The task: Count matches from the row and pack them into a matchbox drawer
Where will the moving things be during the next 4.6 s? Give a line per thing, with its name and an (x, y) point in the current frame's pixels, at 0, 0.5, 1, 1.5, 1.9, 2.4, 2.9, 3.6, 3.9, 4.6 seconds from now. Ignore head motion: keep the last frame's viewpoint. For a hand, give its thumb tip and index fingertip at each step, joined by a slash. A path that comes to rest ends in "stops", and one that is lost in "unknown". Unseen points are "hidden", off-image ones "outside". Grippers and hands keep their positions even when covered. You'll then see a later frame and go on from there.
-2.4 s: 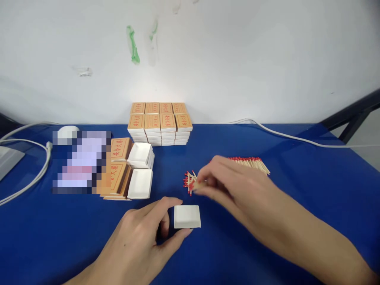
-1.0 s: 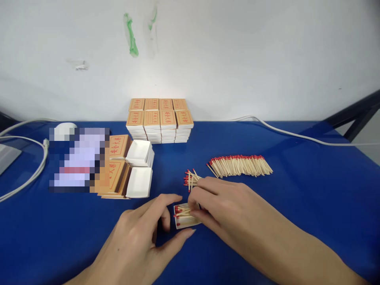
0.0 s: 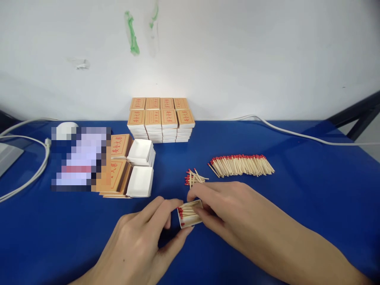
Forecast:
white matchbox drawer: (191, 215) (192, 216) (192, 214) (194, 209) (184, 205) (189, 225) (188, 215) (195, 226) stops
bunch of red-tipped matches: (190, 213) (192, 214) (191, 212) (193, 209) (184, 205) (189, 224) (188, 215) (194, 226) stops
left hand: (183, 222)/(182, 214) (184, 225)/(182, 213) (182, 222)/(186, 209) (180, 223)/(185, 195) (181, 225)/(180, 183) (181, 224)/(179, 182) (186, 229)/(181, 184) (189, 234)/(189, 224) (188, 233)/(188, 224) (186, 232)/(188, 223)
right hand: (207, 209)/(199, 216) (206, 210)/(202, 216) (204, 206)/(204, 215) (206, 217)/(196, 206) (194, 210)/(187, 203) (197, 233)/(200, 226) (203, 220)/(199, 215) (191, 184)/(202, 174) (194, 182)/(201, 174) (205, 184)/(195, 190)

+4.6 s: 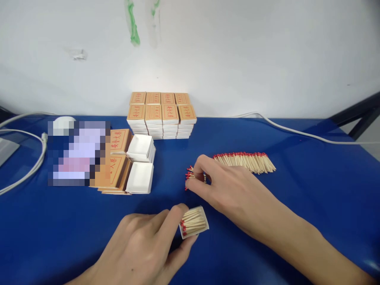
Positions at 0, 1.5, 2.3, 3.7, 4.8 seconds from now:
white matchbox drawer: (194, 222) (193, 221) (193, 219) (191, 215) (186, 212)
bunch of red-tipped matches: (195, 176) (197, 176) (198, 174) (197, 178) (188, 207)
left hand: (187, 229)/(189, 220) (185, 229)/(187, 221) (184, 226)/(188, 214) (182, 223)/(185, 215) (182, 217)/(180, 208)
right hand: (206, 181)/(196, 187) (195, 178)/(200, 175) (199, 173)/(198, 175) (203, 176)/(197, 183) (206, 213)/(190, 220)

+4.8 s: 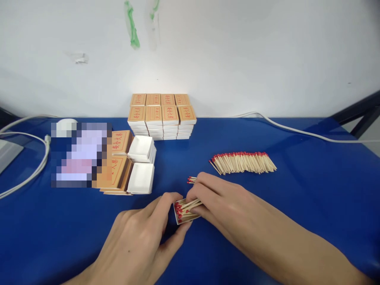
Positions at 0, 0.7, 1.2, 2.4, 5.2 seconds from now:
left hand: (183, 217)/(181, 208) (183, 215)/(182, 210) (183, 215)/(183, 206) (179, 216)/(197, 212) (178, 233)/(181, 221)
right hand: (207, 213)/(190, 220) (201, 205)/(189, 213) (201, 200)/(195, 213) (195, 205)/(196, 210) (209, 201)/(205, 205)

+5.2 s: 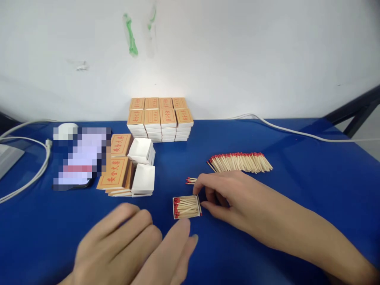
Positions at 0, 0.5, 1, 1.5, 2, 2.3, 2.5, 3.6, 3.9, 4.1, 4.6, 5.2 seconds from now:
white matchbox drawer: (186, 207) (183, 214) (191, 221) (197, 231) (192, 216) (190, 211) (189, 211) (190, 210) (190, 209) (188, 202) (186, 200) (189, 198)
small bunch of red-tipped matches: (192, 180) (192, 180) (192, 180) (196, 182) (194, 184) (188, 205) (186, 207) hidden hidden hidden hidden hidden
single red-tipped match: (200, 207) (203, 208) (197, 194) hidden hidden hidden hidden hidden hidden hidden hidden hidden
left hand: (177, 232)/(179, 220) (185, 221)/(179, 208) (185, 227)/(191, 211) (189, 236)/(193, 224) (184, 224)/(184, 209) (185, 219)/(182, 205) (184, 219)/(181, 204) (185, 218)/(183, 204) (184, 218)/(184, 201) (179, 212)/(183, 189) (173, 215)/(178, 198) (173, 216)/(174, 223)
right hand: (207, 201)/(204, 205) (212, 204)/(219, 213) (206, 193)/(205, 201) (197, 183)/(201, 182) (200, 182)/(204, 189) (205, 199)/(200, 207) (205, 200)/(200, 212) (200, 198)/(197, 207) (194, 197)/(195, 206) (194, 198)/(201, 209) (192, 195)/(196, 202) (192, 198)/(196, 199)

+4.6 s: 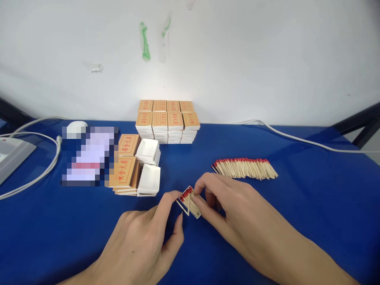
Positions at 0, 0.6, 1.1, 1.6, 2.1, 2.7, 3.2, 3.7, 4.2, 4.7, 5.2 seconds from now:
white matchbox drawer: (191, 203) (194, 201) (195, 201) (195, 204) (197, 212) (193, 210) (192, 205) (195, 217) (194, 207) (194, 177) (186, 156)
single red-tipped match: (183, 207) (187, 211) (197, 221) (198, 221) (196, 216) hidden hidden hidden hidden hidden hidden
left hand: (177, 216)/(182, 200) (177, 218)/(177, 224) (186, 227)/(189, 231) (187, 225)/(190, 229) (186, 220)/(187, 223) (186, 224)/(188, 204) (177, 222)/(188, 195) (184, 230)/(191, 192) (183, 230)/(193, 196) (183, 231)/(184, 245) (181, 225)/(174, 252)
right hand: (196, 197)/(201, 205) (196, 201)/(200, 202) (195, 200)/(200, 206) (196, 204)/(203, 210) (204, 201)/(206, 216) (201, 203)/(210, 217) (198, 227)/(197, 199) (196, 243)/(211, 221) (201, 220)/(203, 208) (197, 188)/(195, 171) (189, 163)/(186, 151)

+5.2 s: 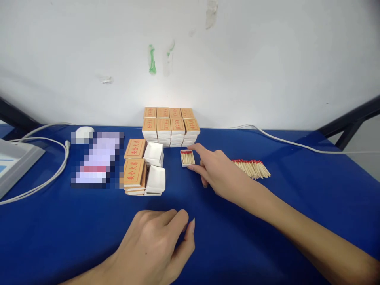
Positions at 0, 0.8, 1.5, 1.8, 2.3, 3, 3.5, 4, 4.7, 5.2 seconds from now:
white matchbox drawer: (156, 180) (156, 180) (156, 180) (156, 180) (156, 180) (155, 180) (185, 183) (195, 216) (197, 208) (197, 208)
left hand: (186, 220)/(181, 243) (186, 220)/(178, 247) (185, 221)/(177, 248) (185, 220)/(178, 245) (187, 222)/(179, 245) (191, 235)/(191, 247) (196, 241)/(183, 266) (195, 229)/(198, 194) (187, 216)/(198, 201) (186, 214)/(197, 202)
right hand: (191, 164)/(187, 154) (191, 163)/(194, 153) (190, 161)/(195, 154) (191, 163)/(190, 159) (193, 163)/(192, 164) (160, 193)/(164, 187) (196, 196)/(193, 200) unknown

